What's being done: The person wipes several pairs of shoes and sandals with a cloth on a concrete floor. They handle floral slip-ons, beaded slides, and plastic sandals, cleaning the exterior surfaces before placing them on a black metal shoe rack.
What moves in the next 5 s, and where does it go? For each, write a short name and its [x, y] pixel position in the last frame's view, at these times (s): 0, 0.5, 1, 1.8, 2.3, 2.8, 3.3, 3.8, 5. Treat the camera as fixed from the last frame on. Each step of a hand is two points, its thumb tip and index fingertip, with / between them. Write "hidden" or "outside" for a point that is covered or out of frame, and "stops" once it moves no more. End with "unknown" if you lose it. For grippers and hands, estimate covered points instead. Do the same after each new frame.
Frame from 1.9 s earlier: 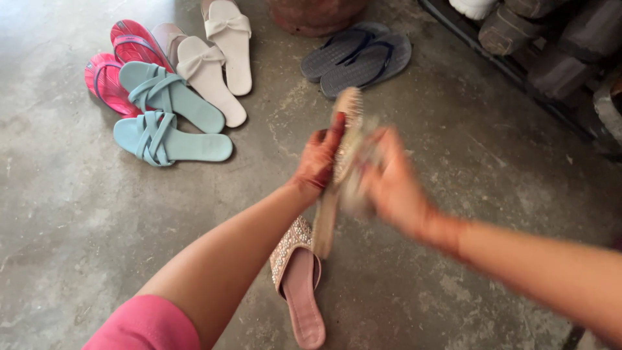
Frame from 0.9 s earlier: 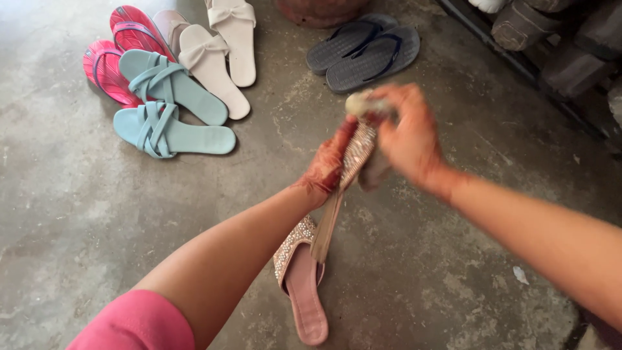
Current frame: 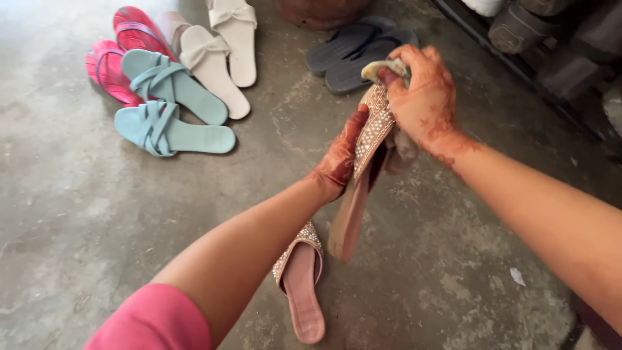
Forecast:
pink beaded slide: [363, 170] [362, 159] [336, 152] [337, 203] [355, 177] [358, 234] stops
pink beaded slide: [300, 279] [300, 279] [300, 279] [300, 279] [290, 202] [289, 209] [289, 203] [285, 204] [303, 183]
crumpled beige patterned cloth: [395, 102] [415, 89] [386, 219] [365, 192] [398, 198] [279, 161] [268, 143] [271, 147] [340, 136]
left hand: [357, 107]/[386, 119] [341, 107]/[383, 125] [328, 114]/[347, 121] [331, 210]/[313, 195] [280, 186]/[267, 156] [287, 206]/[270, 209] [292, 204]/[275, 214] [290, 199]/[274, 204] [291, 171]/[280, 182]
right hand: [379, 81]/[381, 61] [412, 67]/[428, 52] [380, 168]/[372, 149] [363, 198]/[357, 179] [358, 183]/[353, 170] [277, 187]/[265, 175] [280, 165]/[269, 155] [279, 172]/[261, 168] [336, 180]/[335, 154]

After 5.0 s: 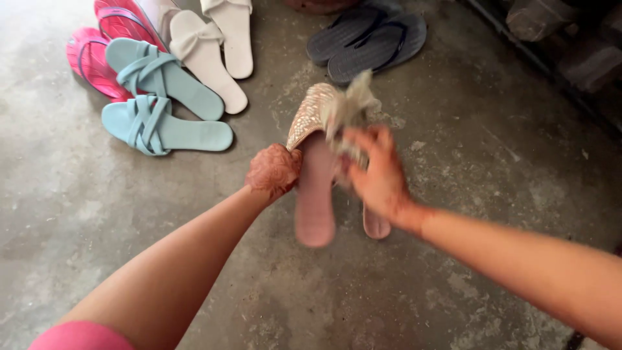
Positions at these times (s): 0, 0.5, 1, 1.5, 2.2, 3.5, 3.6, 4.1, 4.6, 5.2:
pink beaded slide: [376, 216] [376, 216] [376, 216] [376, 216] [376, 216] [376, 216] [376, 216] [376, 216] [374, 175] [368, 118]
pink beaded slide: [315, 163] [339, 154] [335, 168] [325, 188] [330, 168] [331, 151] [332, 153] [295, 130] [310, 170] [316, 185]
crumpled beige patterned cloth: [350, 115] [391, 133] [377, 180] [412, 140] [404, 227] outside outside [478, 182] [472, 146] [472, 146]
left hand: [298, 153]/[286, 165] [320, 137]/[304, 148] [300, 159]/[293, 163] [307, 161]/[301, 167] [310, 149]/[304, 156] [319, 140]/[304, 146] [318, 140]/[303, 144] [279, 133]/[267, 142] [291, 164]/[282, 178] [334, 143]/[316, 153]
right hand: [346, 161]/[345, 133] [388, 157]/[390, 128] [407, 210]/[384, 193] [436, 168]/[428, 160] [416, 194]/[398, 176] [498, 17]/outside [481, 9]/outside [470, 140]/[464, 123] [370, 173]/[393, 147] [393, 138]/[390, 141]

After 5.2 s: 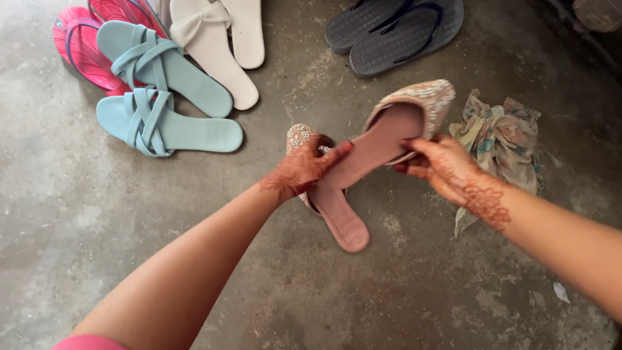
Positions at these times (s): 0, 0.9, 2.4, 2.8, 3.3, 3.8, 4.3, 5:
pink beaded slide: [387, 136] [369, 173] hidden hidden hidden hidden hidden hidden
pink beaded slide: [327, 194] [324, 195] [322, 73] hidden hidden hidden hidden hidden
left hand: [347, 149]/[327, 158] [312, 138]/[298, 149] [294, 51]/[303, 59] unknown
right hand: [413, 140]/[409, 143] [388, 203]/[361, 146] [391, 43]/outside unknown

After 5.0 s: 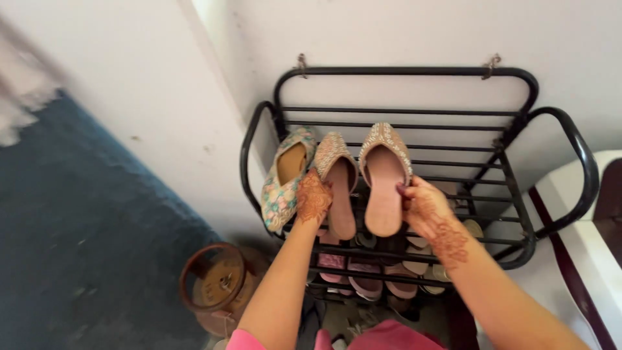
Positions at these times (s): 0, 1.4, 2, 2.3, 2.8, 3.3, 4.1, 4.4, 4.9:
pink beaded slide: [385, 180] [341, 186] [339, 185] [339, 183] [343, 181] [342, 183] [329, 186] stops
pink beaded slide: [337, 185] [326, 212] stops
left hand: [333, 204]/[323, 193] [315, 199]/[299, 179] [309, 192]/[293, 177] [311, 195]/[303, 175] [312, 194]/[304, 177] [321, 195]/[296, 176] [327, 194]/[306, 171] [331, 213]/[306, 190] [267, 323]/[231, 306]
right hand: [401, 194]/[395, 183] [338, 212]/[363, 179] [338, 209]/[370, 180] [338, 201]/[360, 189] [343, 202]/[351, 190] [355, 195]/[381, 179] [409, 194]/[421, 169] [427, 205]/[428, 179] [357, 248]/[350, 222]

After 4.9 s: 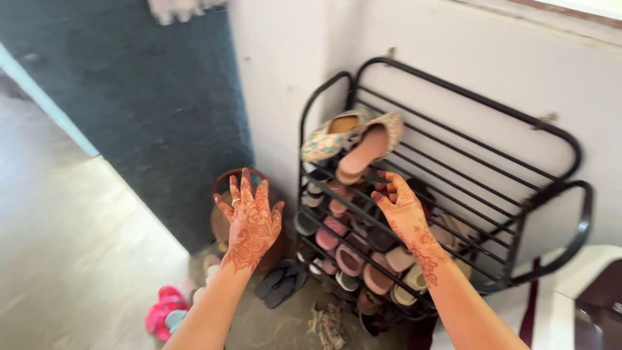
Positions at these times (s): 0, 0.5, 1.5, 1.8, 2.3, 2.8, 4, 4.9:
crumpled beige patterned cloth: [328, 326] [328, 326] [328, 326] [328, 326] [341, 342] [314, 333] [251, 330] outside
light blue cross-strap sandal: hidden [194, 347] [194, 347] [194, 347] [194, 347] [194, 347] outside outside
left hand: [281, 205]/[264, 179] [160, 300]/[137, 280] [211, 348]/[199, 332] [236, 344]/[225, 331] [261, 339]/[254, 325] [253, 338]/[242, 327] outside/[216, 341] [247, 346]/[244, 338]
right hand: [374, 195]/[379, 175] [242, 246]/[242, 228] [270, 321]/[267, 304] [307, 317]/[305, 298] [328, 337]/[337, 309] [317, 328]/[315, 309] [262, 334]/[253, 321] outside/[269, 344]

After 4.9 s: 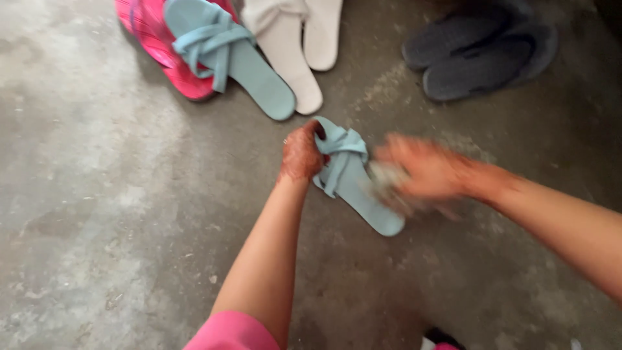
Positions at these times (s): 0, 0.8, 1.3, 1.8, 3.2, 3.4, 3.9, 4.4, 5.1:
crumpled beige patterned cloth: [403, 192] [365, 178] [403, 126] [401, 117] [413, 186] [384, 140] [421, 186] [386, 226] [414, 230]
light blue cross-strap sandal: [354, 178] [345, 171] [335, 181] [346, 170] [338, 186] [337, 189] [340, 189] [349, 183] [344, 164]
left hand: [322, 159]/[319, 140] [325, 166]/[318, 140] [337, 170]/[330, 129] [353, 178]/[307, 126] [349, 184]/[297, 139] [350, 183]/[298, 139] [352, 180]/[318, 158] [359, 144]/[326, 163] [359, 143]/[362, 144]
right hand: [402, 191]/[384, 168] [365, 213]/[346, 181] [415, 135]/[415, 108] [395, 139]/[392, 117] [423, 219]/[404, 198] [385, 151]/[382, 128] [445, 201]/[426, 172] [411, 222]/[394, 215] [430, 226]/[408, 202]

